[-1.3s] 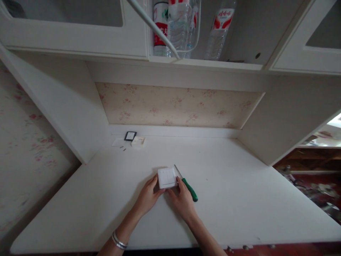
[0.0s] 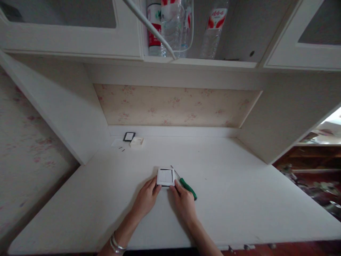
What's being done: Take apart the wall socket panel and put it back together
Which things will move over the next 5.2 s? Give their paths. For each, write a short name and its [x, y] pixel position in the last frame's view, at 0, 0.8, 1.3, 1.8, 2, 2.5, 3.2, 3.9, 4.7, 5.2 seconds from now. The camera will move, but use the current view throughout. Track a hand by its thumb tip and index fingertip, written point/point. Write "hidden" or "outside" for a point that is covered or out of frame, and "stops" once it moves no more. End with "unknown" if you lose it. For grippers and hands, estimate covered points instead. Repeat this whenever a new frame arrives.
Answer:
green-handled screwdriver: [184, 183] [184, 183] [184, 183] [183, 181] [190, 174] [188, 175] [190, 171] [187, 173] [190, 181] [191, 177]
white outer cover frame: [166, 176] [158, 160] [151, 144] stops
left hand: [159, 186]/[161, 175] [154, 169]/[155, 163] [149, 148]/[149, 146] [168, 177]/[167, 164] [168, 186]/[167, 169] [168, 187]/[169, 170] [169, 186]/[170, 171] [169, 186]/[170, 171] [169, 185]/[171, 172] [166, 177]/[167, 167]
right hand: [173, 187]/[173, 180] [175, 186]/[174, 178] [175, 187]/[174, 180] [186, 187]/[182, 179] [192, 179]/[188, 173] [191, 175]/[187, 178] [191, 168]/[196, 175] [192, 173]/[191, 177] [192, 177]/[192, 184] [193, 176]/[192, 181]

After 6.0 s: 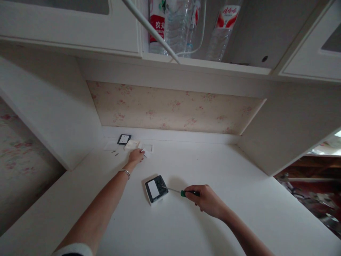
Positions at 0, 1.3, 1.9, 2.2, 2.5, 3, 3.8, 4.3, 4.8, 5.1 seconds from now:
green-handled screwdriver: [184, 193] [176, 190] [176, 193] [180, 197] [181, 199] [173, 198] [180, 192] [188, 188] [198, 188] [195, 193]
white rocker button: [153, 189] [153, 189] [153, 189] [153, 189] [153, 189] [155, 189] [155, 187] [152, 168] [147, 155] [147, 154]
left hand: [145, 153]/[145, 152] [153, 202]/[155, 180] [156, 199]/[158, 180] [156, 200]/[159, 183] [156, 199]/[158, 182] [156, 200]/[160, 183] [156, 200]/[161, 181] [155, 174]/[154, 163] [148, 158]/[148, 154] [148, 156]/[150, 151]
right hand: [187, 193]/[184, 195] [181, 189]/[182, 197] [181, 190]/[184, 203] [183, 194]/[183, 205] [184, 196]/[182, 204] [180, 203]/[177, 206] [183, 191]/[183, 198] [192, 187]/[188, 189] [206, 194]/[204, 190] [203, 198]/[202, 194]

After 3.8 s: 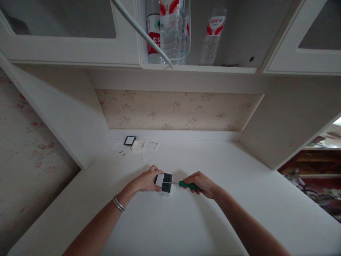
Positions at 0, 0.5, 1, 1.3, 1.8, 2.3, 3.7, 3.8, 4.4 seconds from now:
green-handled screwdriver: [182, 183] [189, 179] [199, 180] [197, 184] [204, 180] [166, 163] [154, 166] stops
white rocker button: [160, 180] [157, 164] [151, 153] stops
left hand: [161, 191]/[165, 175] [160, 169]/[158, 159] [153, 156]/[153, 152] [153, 154]/[154, 150] [156, 166]/[157, 160] [160, 194]/[160, 173] stops
right hand: [185, 182]/[185, 188] [193, 177]/[189, 180] [206, 184]/[204, 181] [204, 187]/[203, 185] [205, 169]/[205, 167] [170, 147]/[166, 156] [152, 163]/[152, 159] [153, 167]/[153, 161] [152, 161]/[157, 159]

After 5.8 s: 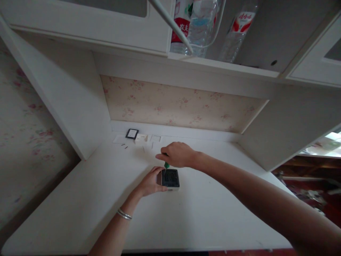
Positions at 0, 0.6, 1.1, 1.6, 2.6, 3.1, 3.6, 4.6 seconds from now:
green-handled screwdriver: [167, 166] [168, 160] [168, 164] [167, 160] [168, 165] [184, 164] [186, 167] [183, 167]
right hand: [161, 158]/[163, 157] [166, 163]/[162, 157] [167, 160]/[163, 157] [164, 163]/[163, 160] [165, 161]/[165, 160] [188, 159]/[185, 159] [189, 162]/[187, 162] [183, 158]/[185, 159]

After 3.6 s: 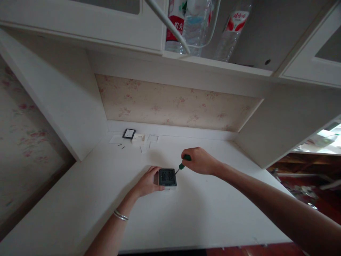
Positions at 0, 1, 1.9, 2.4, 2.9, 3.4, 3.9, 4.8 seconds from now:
right hand: [185, 161]/[183, 161] [179, 157]/[182, 158] [174, 155]/[177, 155] [176, 156]/[171, 153] [176, 164]/[168, 156] [176, 158]/[176, 155] [177, 157]/[171, 156] [178, 160]/[167, 155]

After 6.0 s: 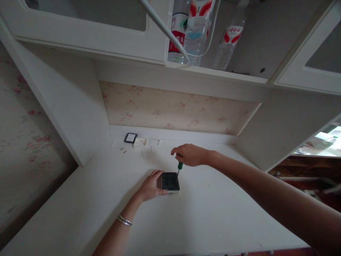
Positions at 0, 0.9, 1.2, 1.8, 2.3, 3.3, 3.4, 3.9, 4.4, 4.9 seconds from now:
green-handled screwdriver: [180, 166] [180, 166] [180, 168] [178, 169] [177, 166] [178, 165] [179, 167] [180, 166] [187, 159] [193, 183]
black switch module: hidden [170, 182] [171, 181] [170, 182] [170, 182] [170, 182] [170, 182] [170, 181] [168, 176] [165, 172]
right hand: [177, 158]/[173, 157] [179, 168]/[174, 162] [182, 169]/[171, 162] [179, 165]/[172, 162] [179, 168]/[172, 163] [181, 168]/[175, 165] [184, 167]/[177, 167] [189, 164]/[181, 166] [197, 160]/[191, 159] [200, 189]/[199, 186]

